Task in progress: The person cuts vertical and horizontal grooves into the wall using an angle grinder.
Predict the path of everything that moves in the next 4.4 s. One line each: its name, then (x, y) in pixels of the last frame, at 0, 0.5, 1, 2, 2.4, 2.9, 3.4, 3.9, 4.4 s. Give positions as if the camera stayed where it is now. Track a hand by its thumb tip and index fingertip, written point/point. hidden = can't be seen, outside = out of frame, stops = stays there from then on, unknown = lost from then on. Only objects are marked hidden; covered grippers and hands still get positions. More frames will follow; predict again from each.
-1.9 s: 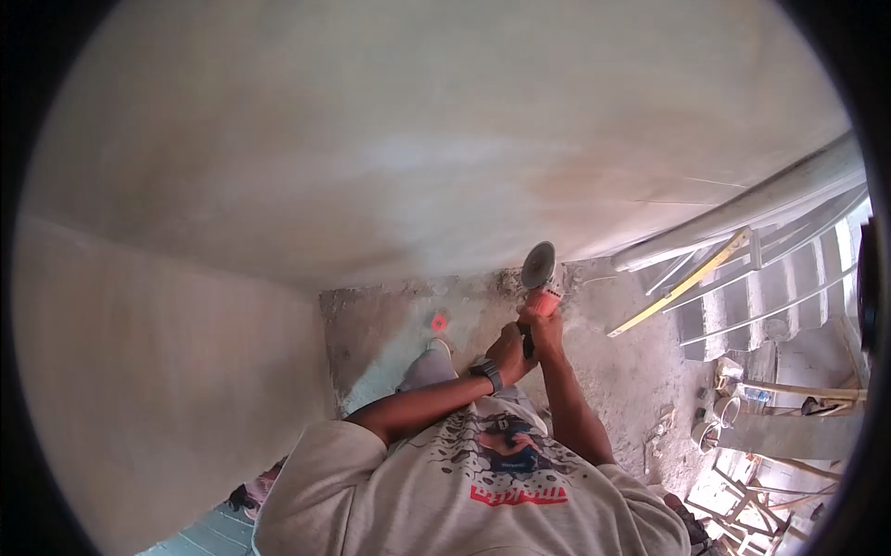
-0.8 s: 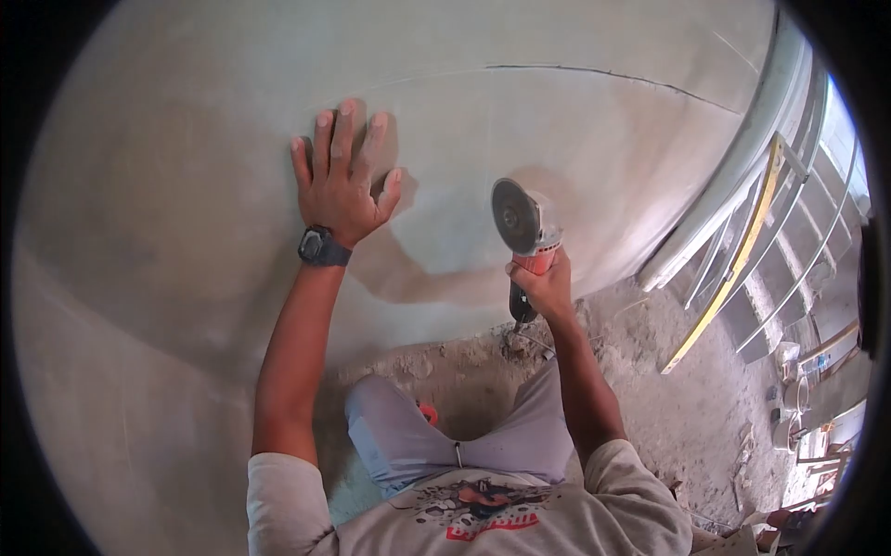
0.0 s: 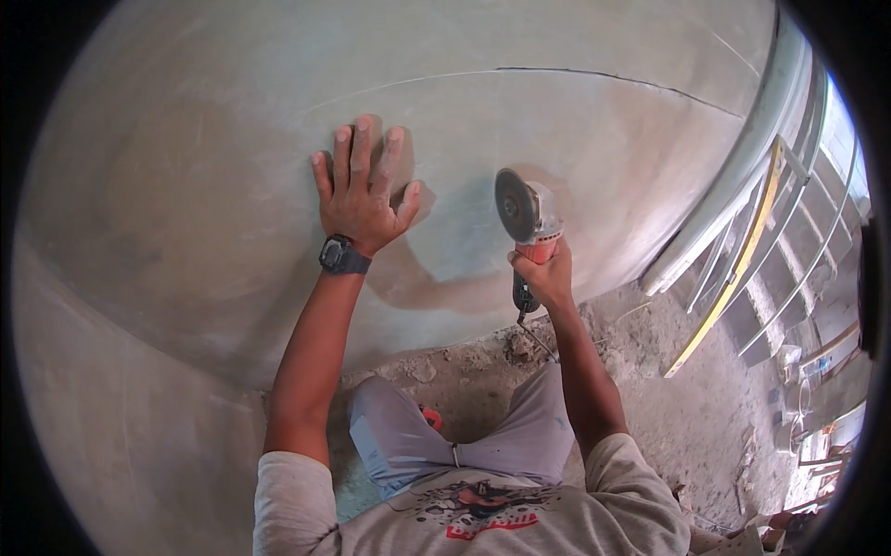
right hand: (513, 255)/(528, 229) (509, 251)/(526, 224) (509, 250)/(527, 223) (507, 245)/(528, 216) (508, 245)/(529, 216) (511, 244)/(531, 218) (517, 238)/(532, 224) (521, 239)/(537, 217) (526, 243)/(543, 219)

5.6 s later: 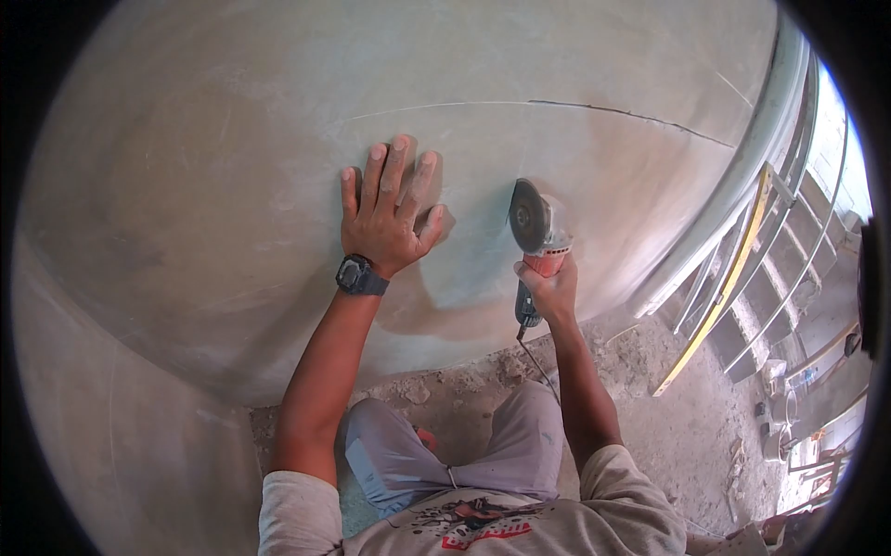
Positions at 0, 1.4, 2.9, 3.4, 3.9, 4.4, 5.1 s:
red and black angle grinder: (540, 250) (566, 247) (598, 240) (603, 242) (611, 239) (613, 235) (615, 232)
right hand: (520, 263)/(536, 245) (545, 264)/(561, 240) (579, 258)/(592, 234) (583, 256)/(597, 230) (593, 254)/(604, 237) (594, 251)/(606, 231) (596, 249)/(609, 224)

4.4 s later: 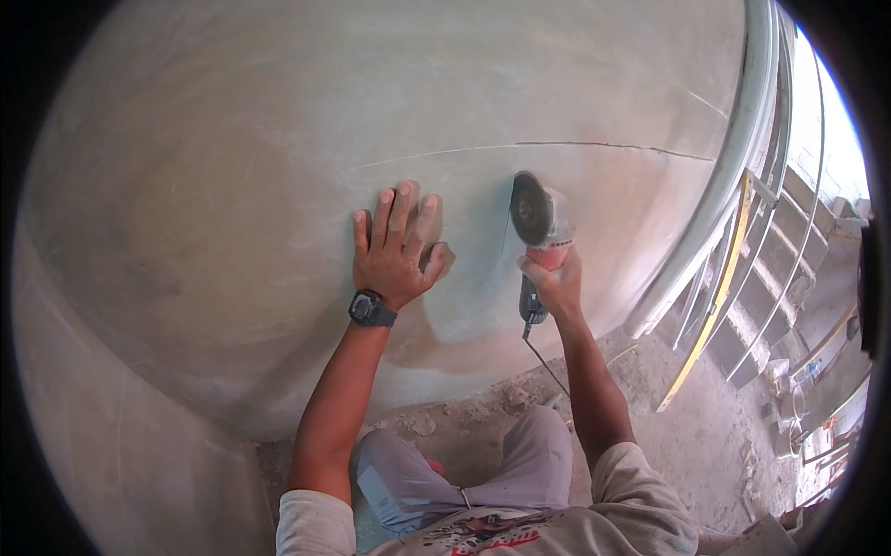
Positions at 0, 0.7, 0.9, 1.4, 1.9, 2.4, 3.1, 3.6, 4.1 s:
red and black angle grinder: (543, 245) (545, 241) (548, 239) (551, 232) (554, 223) (555, 220) (555, 210) (554, 228) (555, 225)
right hand: (524, 260)/(537, 241) (525, 257)/(540, 235) (528, 256)/(542, 233) (531, 250)/(544, 229) (535, 241)/(548, 220) (535, 237)/(548, 218) (536, 229)/(548, 209) (535, 245)/(549, 223) (536, 244)/(549, 223)

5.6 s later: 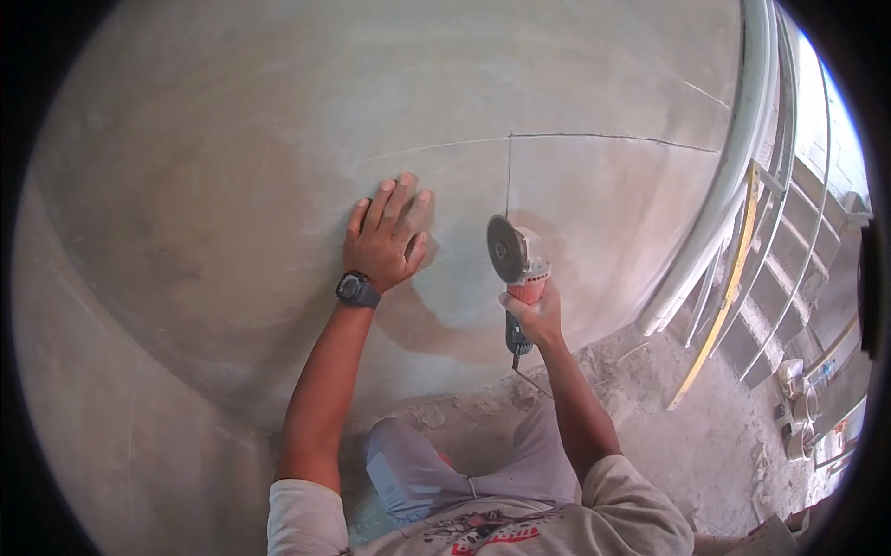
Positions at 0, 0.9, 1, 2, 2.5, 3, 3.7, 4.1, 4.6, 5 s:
right hand: (504, 296)/(517, 271) (495, 289)/(512, 262) (494, 288)/(512, 262) (515, 305)/(529, 284) (516, 306)/(528, 281) (499, 288)/(512, 267) stops

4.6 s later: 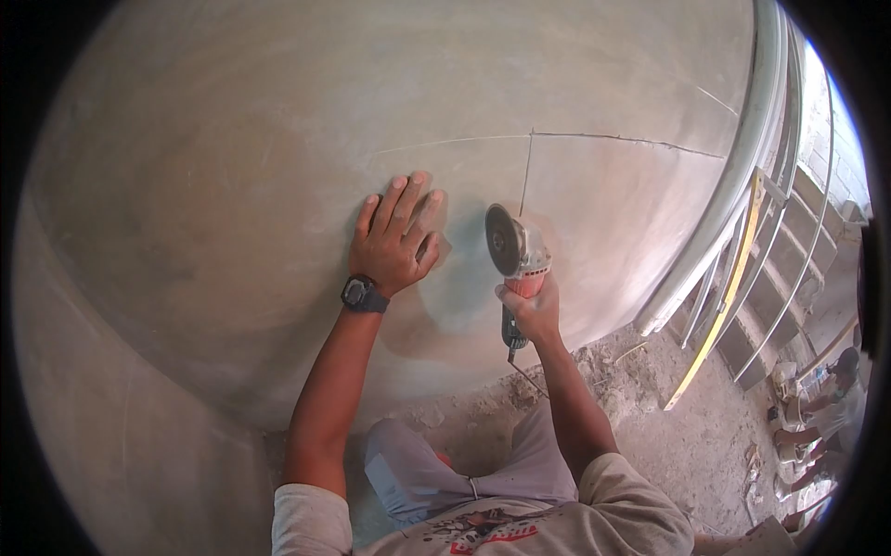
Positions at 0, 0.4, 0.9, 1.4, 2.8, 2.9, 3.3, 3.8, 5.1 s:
red and black angle grinder: (521, 272) (517, 271) (519, 270) (520, 269) (521, 249) (521, 250) (522, 245) (525, 234) (526, 214)
right hand: (502, 286)/(516, 266) (501, 286)/(516, 265) (501, 286)/(517, 263) (500, 286)/(516, 260) (502, 269)/(519, 240) (502, 268)/(520, 239) (503, 263)/(521, 238) (506, 254)/(521, 233) (506, 236)/(523, 208)

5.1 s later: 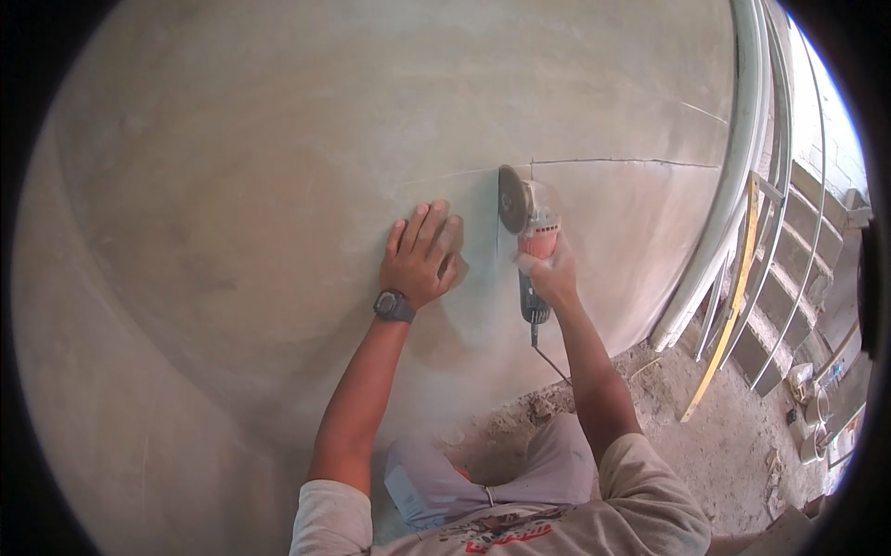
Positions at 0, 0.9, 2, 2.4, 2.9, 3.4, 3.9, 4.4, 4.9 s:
red and black angle grinder: (533, 236) (547, 266) (538, 291) (530, 300) (534, 289) (534, 284) (533, 283) (532, 274) (535, 272)
left hand: (450, 257)/(454, 221) (448, 254)/(452, 217) (423, 211)/(407, 160) (426, 205)/(413, 155) (421, 211)/(404, 164) (426, 218)/(409, 172) (428, 225)/(409, 180) (428, 239)/(409, 197) (430, 253)/(410, 214)
right hand: (518, 255)/(532, 232) (531, 283)/(544, 257) (528, 308)/(540, 284) (523, 317)/(534, 297) (521, 304)/(534, 282) (520, 300)/(533, 276) (518, 299)/(532, 275) (520, 296)/(533, 272) (521, 293)/(536, 266)

